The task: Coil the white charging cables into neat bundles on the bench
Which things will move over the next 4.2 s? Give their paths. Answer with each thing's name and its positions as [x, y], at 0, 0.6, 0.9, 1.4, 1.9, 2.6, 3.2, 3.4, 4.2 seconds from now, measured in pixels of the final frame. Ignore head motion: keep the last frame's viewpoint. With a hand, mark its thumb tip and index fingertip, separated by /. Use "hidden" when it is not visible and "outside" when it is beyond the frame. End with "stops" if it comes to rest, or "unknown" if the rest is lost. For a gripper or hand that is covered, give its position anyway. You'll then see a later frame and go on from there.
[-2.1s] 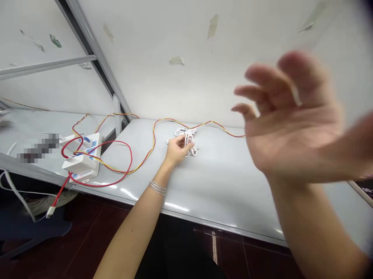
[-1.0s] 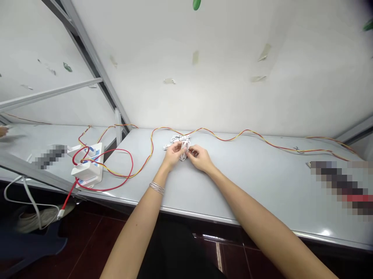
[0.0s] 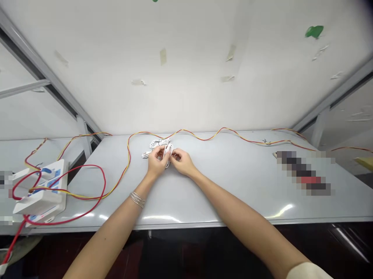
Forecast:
right hand: [168, 156]/[169, 158] [170, 152]/[172, 156] [168, 155]/[171, 156] [171, 151]/[173, 153] [172, 151]/[173, 152] [170, 155]/[174, 153] stops

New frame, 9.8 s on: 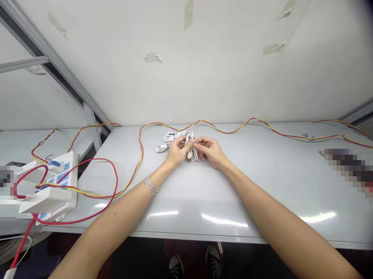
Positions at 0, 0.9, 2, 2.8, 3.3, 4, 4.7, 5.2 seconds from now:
left hand: [197, 140]/[194, 140] [194, 137]/[192, 144] [194, 140]/[193, 142] [190, 137]/[192, 139] [191, 137]/[193, 136] [188, 136]/[189, 135] [186, 143]/[182, 136] [167, 236]/[167, 242]
right hand: [192, 144]/[195, 146] [192, 144]/[197, 145] [193, 145]/[196, 145] [185, 140]/[192, 141] [189, 139]/[193, 140] [187, 140]/[194, 141] [189, 142]/[193, 141] [189, 143]/[192, 142]

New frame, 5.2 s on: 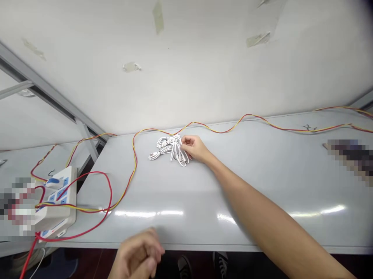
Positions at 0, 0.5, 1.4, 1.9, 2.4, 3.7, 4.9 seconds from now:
left hand: [157, 250]/[161, 253] [141, 254]/[124, 245] [137, 231]/[122, 237] [137, 230]/[124, 236] [143, 238]/[137, 238] [177, 151]/[175, 148] [179, 153]/[176, 147]

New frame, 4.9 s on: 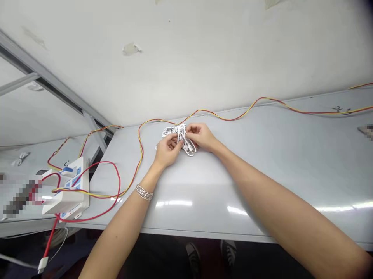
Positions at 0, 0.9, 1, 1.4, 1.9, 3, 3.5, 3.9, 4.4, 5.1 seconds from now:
white coiled charging cable: [186, 140] [185, 140] [185, 140] [184, 140] [183, 140] [183, 139] [182, 139] [182, 137] [179, 135] [179, 135]
left hand: [185, 142]/[182, 137] [184, 138]/[180, 135] [184, 138]/[180, 135] [184, 138]/[179, 135] [183, 137]/[177, 136] [182, 136]/[177, 135] [182, 136]/[178, 134] [182, 136]/[181, 129] [180, 135]/[176, 129] [183, 138]/[176, 131]
right hand: [185, 136]/[188, 136] [182, 136]/[189, 136] [182, 136]/[188, 136] [184, 135]/[187, 135] [181, 133]/[181, 133] [180, 135]/[182, 137] [179, 136]/[182, 137] [179, 134]/[181, 134] [177, 143]/[178, 133] [178, 137]/[180, 133]

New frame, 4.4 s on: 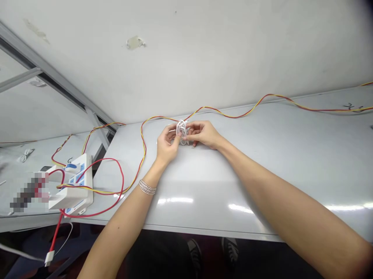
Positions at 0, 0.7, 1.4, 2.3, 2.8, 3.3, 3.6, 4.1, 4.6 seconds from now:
right hand: [181, 140]/[182, 131] [182, 134]/[184, 130] stops

